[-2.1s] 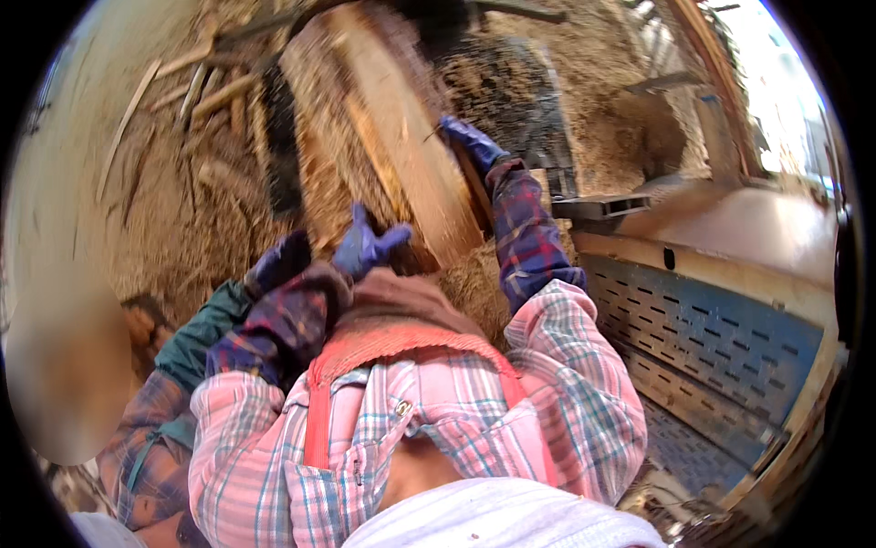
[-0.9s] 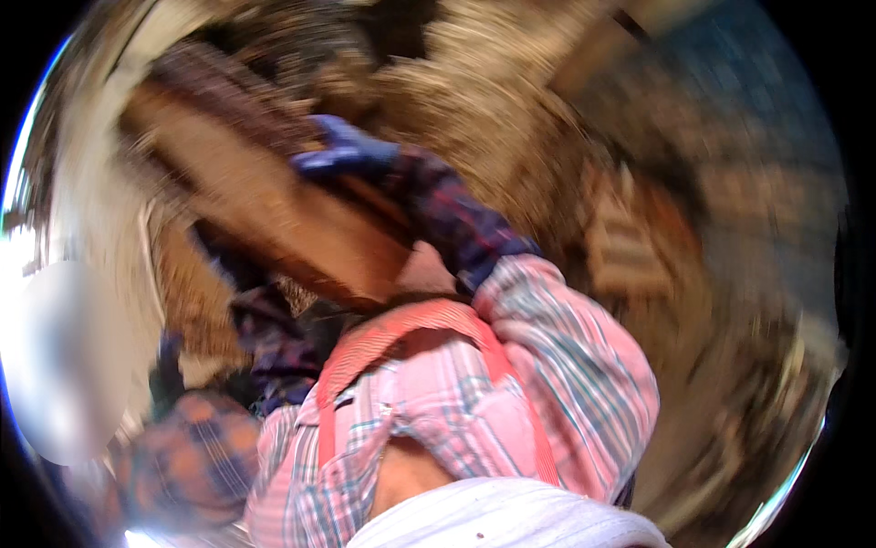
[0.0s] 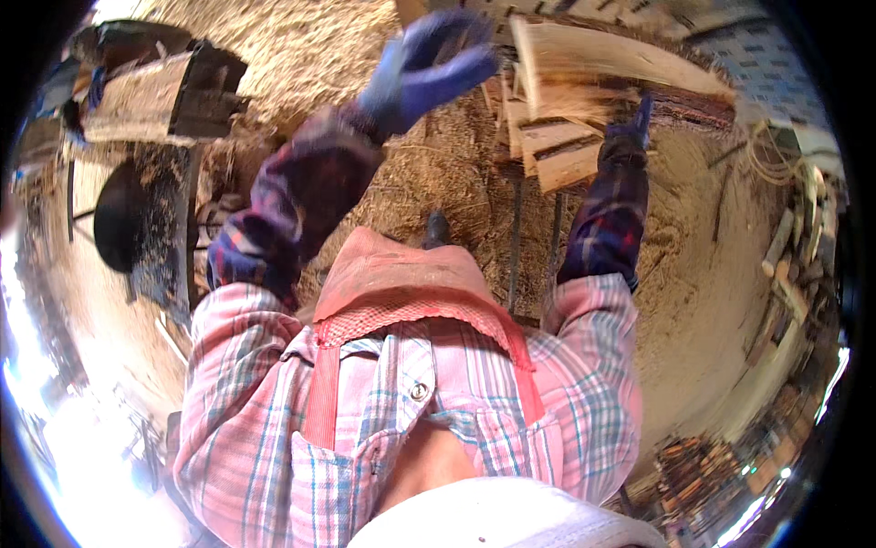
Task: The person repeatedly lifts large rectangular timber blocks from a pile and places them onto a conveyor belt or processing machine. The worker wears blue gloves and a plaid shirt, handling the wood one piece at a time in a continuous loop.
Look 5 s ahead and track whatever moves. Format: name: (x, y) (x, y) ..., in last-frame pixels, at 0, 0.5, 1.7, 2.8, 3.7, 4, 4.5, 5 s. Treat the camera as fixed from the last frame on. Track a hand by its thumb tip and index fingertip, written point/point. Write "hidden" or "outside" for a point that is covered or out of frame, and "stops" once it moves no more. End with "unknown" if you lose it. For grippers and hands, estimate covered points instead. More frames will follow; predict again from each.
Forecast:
rough sawdust-covered slab: hidden (145, 115) (161, 197) (226, 290) (515, 245) (515, 245) hidden hidden
thick pale timber board: hidden hidden hidden hidden (97, 237) (97, 237) (99, 204) (129, 238)
left hand: (473, 53)/(486, 38) (242, 220)/(255, 213) (201, 246)/(212, 233) (235, 354)/(247, 341) (284, 306)/(294, 304) (198, 286)/(204, 277) (138, 236)/(144, 228) (192, 260)/(204, 256)
right hand: (638, 91)/(623, 83) (265, 222)/(261, 218) (156, 149)/(161, 137) (236, 283)/(246, 252) (414, 269)/(419, 265) (263, 277)/(264, 277) (173, 184)/(180, 189) (222, 195)/(236, 192)

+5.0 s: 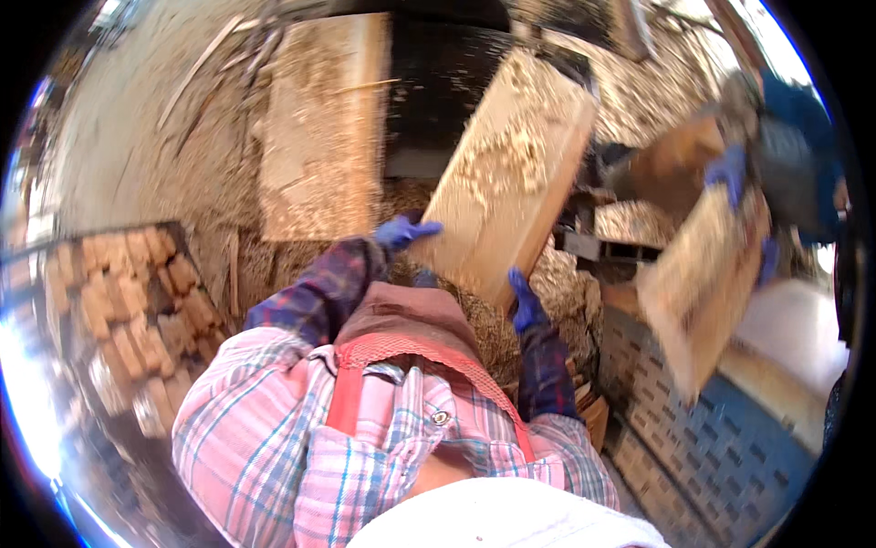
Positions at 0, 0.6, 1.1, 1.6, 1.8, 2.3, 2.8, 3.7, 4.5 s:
wide sawdust-covered board: (324, 130) (324, 130) (324, 130) (324, 130) (321, 135) (290, 260) (158, 488) (236, 523) (236, 523)
thick pale timber board: (509, 178) (217, 300) (133, 462) (135, 448) (136, 443) (138, 432) (130, 430) (117, 427) outside
left hand: (439, 229)/(437, 232) (272, 379)/(236, 337) (147, 473)/(142, 462) (241, 248)/(250, 241) (293, 207)/(294, 189) (269, 342)/(259, 306) (234, 543)/(226, 536) (128, 430)/(135, 440) (253, 517)/(259, 521)
right hand: (515, 276)/(507, 269) (305, 171)/(304, 149) (106, 430)/(91, 421) (416, 271)/(421, 264) (448, 273)/(447, 268) (340, 199)/(341, 204) (121, 499)/(119, 493) (120, 384)/(122, 362) outside

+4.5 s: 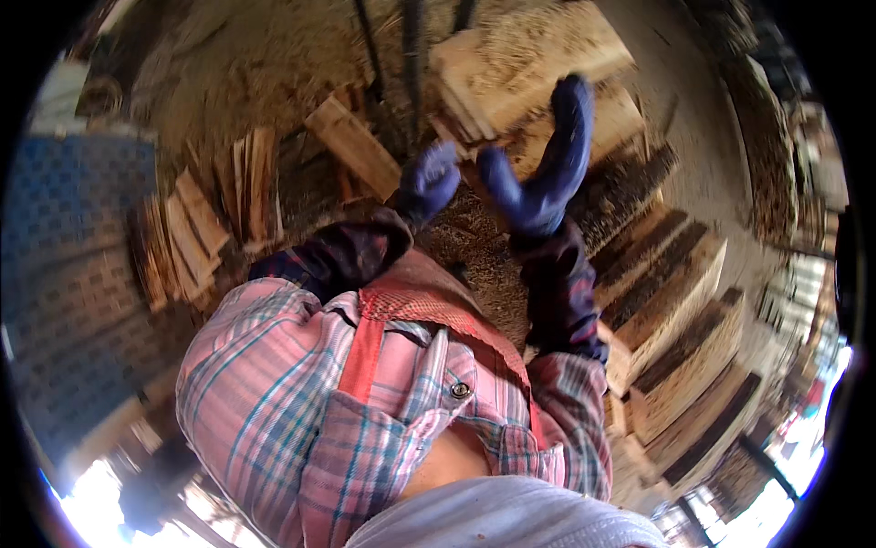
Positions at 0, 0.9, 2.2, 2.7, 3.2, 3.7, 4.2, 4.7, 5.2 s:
left hand: (455, 172)/(451, 148) (418, 40)/(409, 34) (289, 430)/(294, 422) (317, 439)/(320, 435) (321, 427)/(324, 424) (317, 427)/(318, 425) (318, 430)/(321, 428) (318, 428)/(319, 427) (324, 432)/(325, 432)
right hand: (494, 150)/(571, 90) outside (241, 440)/(240, 440) (258, 457)/(258, 456) (258, 452)/(257, 449) (257, 451)/(256, 448) (260, 451)/(259, 448) (258, 451)/(257, 447) (269, 457)/(268, 453)

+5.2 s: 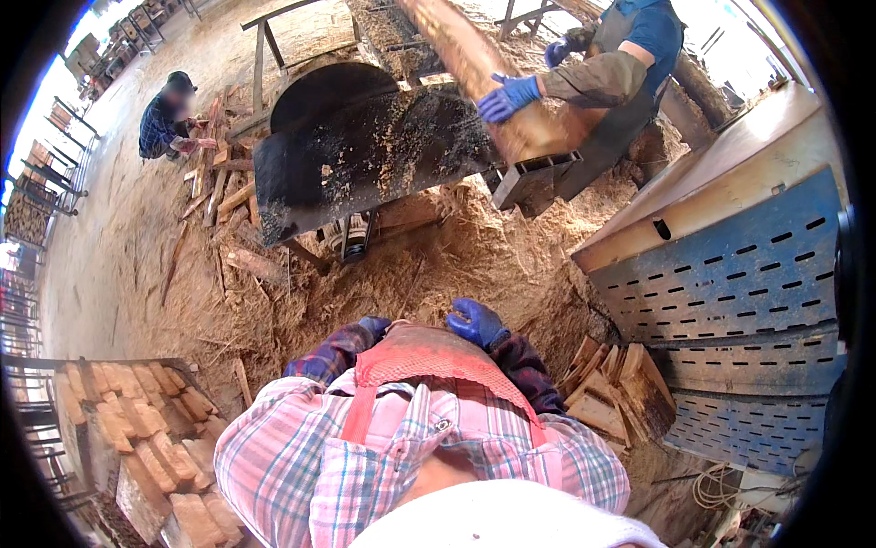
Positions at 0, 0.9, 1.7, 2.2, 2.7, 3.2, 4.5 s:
orange bark-edged slab: (513, 110) (491, 118) (448, 120) (371, 150) (345, 191) (645, 386) hidden
smooth orange slab: hidden hidden hidden hidden hidden (430, 59) (378, 130)
left hand: (391, 335)/(391, 331) (418, 216)/(419, 218) (460, 169)/(427, 164) (370, 207)/(349, 188) (350, 262)/(357, 254) (505, 302)/(513, 285) (384, 210)/(385, 197)
right hand: (451, 319)/(457, 303) (521, 84)/(511, 91) (463, 110)/(476, 117) (384, 159)/(393, 135) (369, 213)/(370, 216) (635, 401)/(634, 387) (427, 168)/(425, 174)

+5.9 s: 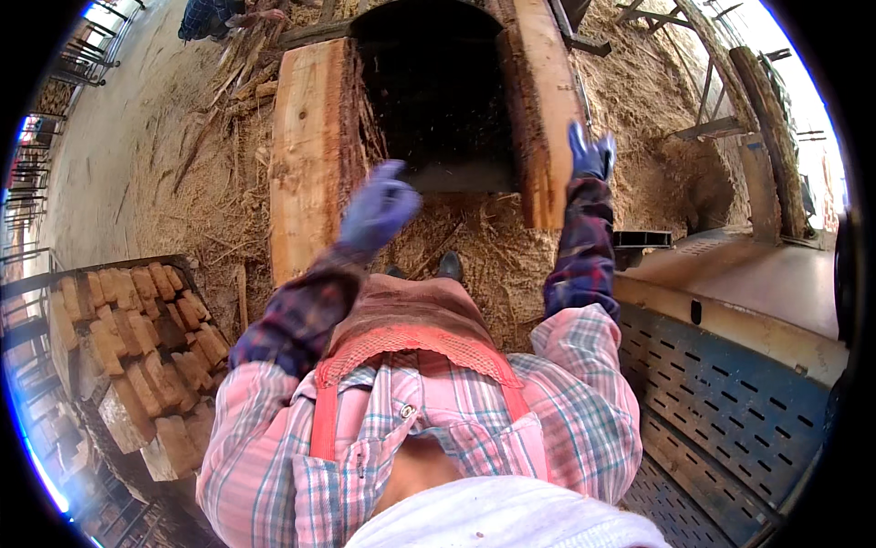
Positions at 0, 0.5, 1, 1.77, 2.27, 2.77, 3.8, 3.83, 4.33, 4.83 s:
thin orange slab: (545, 116) (470, 139) (573, 422) hidden hidden hidden hidden hidden hidden hidden
wide orange-grained timber block: hidden (423, 163) (427, 153) (398, 210) (347, 217) (347, 217) (347, 217) (347, 217) (364, 175) (374, 269)
narrow knotty board: hidden hidden hidden (534, 161) (528, 158) (498, 256) (255, 542) (252, 537) (225, 493) (225, 493)
left hand: (408, 195)/(406, 170) (447, 223)/(438, 196) (407, 187)/(411, 195) (367, 259)/(369, 248) (439, 207)/(418, 166) (462, 282)/(449, 250) (274, 510)/(269, 507) (269, 501)/(264, 497) (338, 228)/(350, 213) (339, 300)/(351, 289)
right hand: (562, 123)/(577, 125) (484, 171)/(485, 167) (565, 439)/(567, 435) (448, 169)/(435, 158) (531, 239)/(527, 231) (549, 248)/(526, 238) (296, 449)/(284, 432) (318, 415)/(310, 403) (430, 180)/(430, 166) (385, 252)/(384, 243)

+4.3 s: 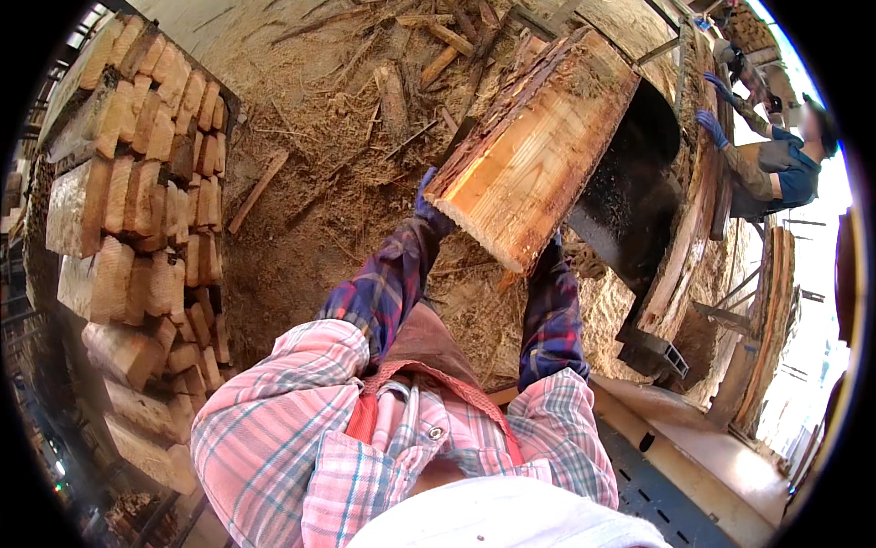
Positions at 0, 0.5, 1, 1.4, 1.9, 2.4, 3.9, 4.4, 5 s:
wide orange-grained timber block: (534, 151) (444, 235) (351, 284) hidden hidden hidden hidden hidden hidden
bundle of bark offcuts: hidden hidden hidden hidden hidden (724, 121) (685, 89) (721, 157) (684, 298)
left hand: (431, 171)/(456, 168) (365, 234)/(383, 233) (350, 264)/(364, 240) (152, 525)/(126, 497) (255, 316)/(273, 284) (668, 101)/(663, 117) (655, 45)/(655, 59) (723, 120)/(717, 134) (658, 60)/(653, 62)
right hand: (546, 205)/(546, 193) (452, 228)/(449, 219) (398, 117)/(377, 105) unknown

